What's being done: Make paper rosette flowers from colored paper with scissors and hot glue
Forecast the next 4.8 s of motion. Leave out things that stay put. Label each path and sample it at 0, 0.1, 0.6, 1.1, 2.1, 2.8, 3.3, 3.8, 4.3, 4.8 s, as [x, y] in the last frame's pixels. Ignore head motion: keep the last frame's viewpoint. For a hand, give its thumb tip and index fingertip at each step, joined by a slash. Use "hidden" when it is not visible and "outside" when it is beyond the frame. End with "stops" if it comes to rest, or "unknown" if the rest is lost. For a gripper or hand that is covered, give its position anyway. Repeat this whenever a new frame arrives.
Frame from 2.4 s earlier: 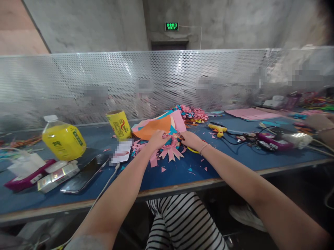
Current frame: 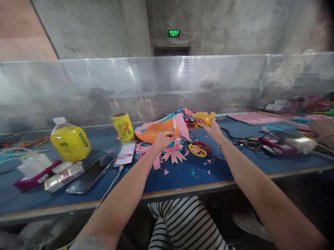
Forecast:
yellow hot glue gun: [203, 121] [200, 119] [197, 122] [197, 122] [196, 123] [196, 122] [203, 119] [212, 125] [224, 132] [224, 132]
left hand: [177, 136]/[174, 140] [177, 136]/[173, 140] [177, 136]/[172, 140] [177, 136]/[173, 140] [179, 136]/[173, 140] [179, 133]/[172, 137] [177, 132]/[173, 136] [178, 134]/[176, 131] [177, 136]/[178, 131] [176, 131]/[173, 132]

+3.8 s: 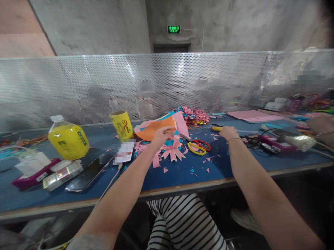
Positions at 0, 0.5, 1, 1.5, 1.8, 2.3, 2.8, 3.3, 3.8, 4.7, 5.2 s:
yellow hot glue gun: [210, 122] [224, 131] stops
small orange paper strip: [172, 129] [176, 131] [177, 131] [174, 133] [175, 132] [176, 131] stops
left hand: [177, 132]/[175, 130] [176, 134]/[177, 130] [176, 130]/[172, 131] [174, 129]/[171, 131] [175, 132]/[172, 131] [175, 133]/[176, 134] [175, 133]/[177, 135] [177, 133]/[178, 134] [181, 133]/[176, 136] stops

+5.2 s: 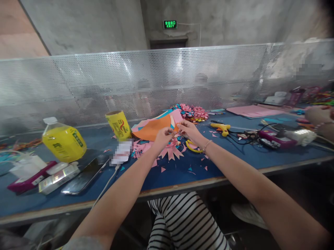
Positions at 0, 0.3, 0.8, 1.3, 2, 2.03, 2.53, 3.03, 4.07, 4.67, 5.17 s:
yellow hot glue gun: [221, 127] [221, 127] [218, 126] [217, 120] [186, 118] [186, 118] [185, 119] [184, 120] [218, 124] [221, 126] [221, 126]
small orange paper strip: [176, 128] [171, 128] [169, 127] [171, 128] [171, 129] [171, 129] [171, 130] [171, 130] [169, 127] [173, 126] [176, 124]
left hand: [178, 132]/[174, 135] [174, 131]/[169, 134] [171, 130]/[167, 133] [171, 132]/[168, 134] [172, 132]/[169, 135] [172, 132]/[169, 135] [173, 132]/[170, 136] [172, 131]/[169, 135] [171, 131]/[170, 132] [174, 132]/[172, 132] [170, 131]/[167, 129]
right hand: [177, 124]/[179, 127] [205, 120]/[206, 125] [217, 128]/[229, 125] [218, 124]/[223, 120] [191, 124]/[193, 108] [191, 124]/[192, 108] [190, 125]/[190, 110] [191, 125]/[190, 111] [213, 126]/[215, 124] [176, 129]/[178, 129] [176, 127]/[179, 129]

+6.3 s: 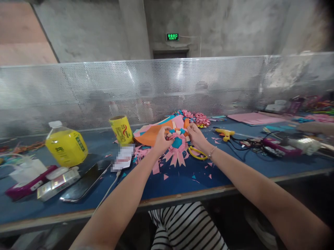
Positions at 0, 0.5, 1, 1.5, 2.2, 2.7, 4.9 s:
pink and blue paper rosette: [177, 143] [178, 143] [177, 137] [175, 136] [177, 139] [179, 139] [179, 135]
small orange paper strip: [186, 124] [188, 123] [190, 121] [189, 125] [183, 136] [185, 133] hidden
left hand: [173, 140]/[171, 130] [176, 142]/[169, 135] [172, 137]/[168, 129] [169, 137]/[172, 138] [171, 139]/[174, 139] [174, 141]/[176, 136] [174, 134]/[169, 123]

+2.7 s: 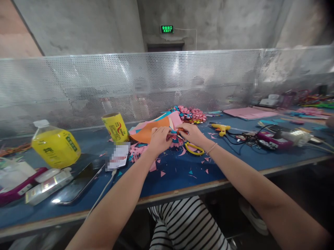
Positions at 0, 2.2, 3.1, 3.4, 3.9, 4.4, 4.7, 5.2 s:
pink and blue paper rosette: [175, 136] [175, 132] [175, 127] [178, 126] [177, 127] [177, 127] [177, 127] [181, 126]
large orange paper sheet: [147, 131] [147, 131] [147, 131] [147, 131] [147, 131] [147, 131] [147, 131] [154, 131]
left hand: [170, 138]/[172, 133] [169, 131]/[165, 120] [171, 132]/[167, 124] [170, 134]/[173, 128] [169, 135]/[172, 128] [171, 136]/[173, 129] [173, 135]/[172, 127] [153, 131]/[151, 129]
right hand: [180, 131]/[174, 129] [178, 132]/[180, 120] [182, 129]/[185, 126] [186, 128]/[184, 131] [185, 129]/[184, 133] [185, 130]/[183, 133] [184, 129]/[183, 131] [185, 122]/[191, 124]

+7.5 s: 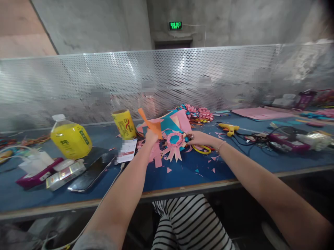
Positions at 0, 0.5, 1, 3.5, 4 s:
large orange paper sheet: [151, 124] [144, 106] [151, 102] [160, 126] [160, 126]
left hand: [159, 132]/[158, 128] [152, 126]/[152, 120] [152, 123]/[149, 118] [158, 137]/[157, 136] unknown
right hand: [187, 145]/[184, 139] [195, 145]/[201, 140] [196, 146]/[198, 139] [199, 142]/[202, 136] [196, 136]/[200, 134]

